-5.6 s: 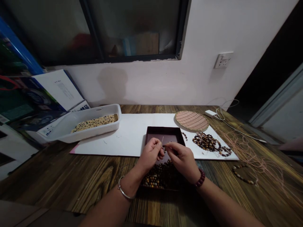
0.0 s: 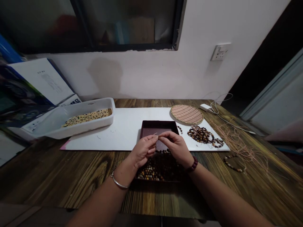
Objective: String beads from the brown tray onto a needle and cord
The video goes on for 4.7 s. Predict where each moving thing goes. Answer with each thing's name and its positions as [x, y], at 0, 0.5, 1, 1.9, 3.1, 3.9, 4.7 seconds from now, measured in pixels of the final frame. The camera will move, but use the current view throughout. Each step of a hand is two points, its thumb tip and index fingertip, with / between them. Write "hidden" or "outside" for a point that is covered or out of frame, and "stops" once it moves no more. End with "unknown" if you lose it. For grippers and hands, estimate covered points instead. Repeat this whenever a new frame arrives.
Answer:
left hand: [160, 136]/[160, 139] [158, 136]/[157, 138] [155, 132]/[156, 136] [155, 137]/[152, 138] [156, 137]/[152, 140] [156, 137]/[153, 138] [156, 136]/[154, 137]

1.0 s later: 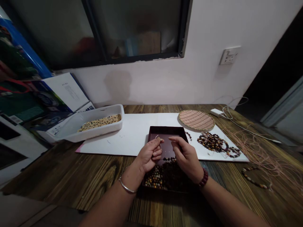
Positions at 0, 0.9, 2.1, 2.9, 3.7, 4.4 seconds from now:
right hand: [173, 144]/[168, 140] [173, 145]/[169, 144] [172, 148]/[167, 148] stops

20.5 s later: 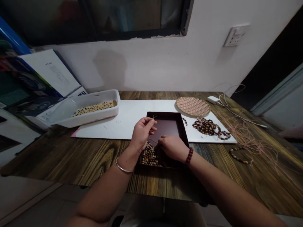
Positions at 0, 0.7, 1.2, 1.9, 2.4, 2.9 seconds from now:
beaded cord with needle: [159, 144] [164, 141] stops
left hand: [154, 120]/[153, 121] [159, 123]/[157, 126] [162, 125]/[162, 128] [163, 127]/[165, 130] [163, 128]/[164, 132] [163, 129]/[162, 135]
right hand: [161, 144]/[160, 147] [169, 127]/[167, 124] [168, 127]/[166, 125] [167, 128]/[167, 127] [167, 129]/[165, 129] [166, 130]/[165, 129]

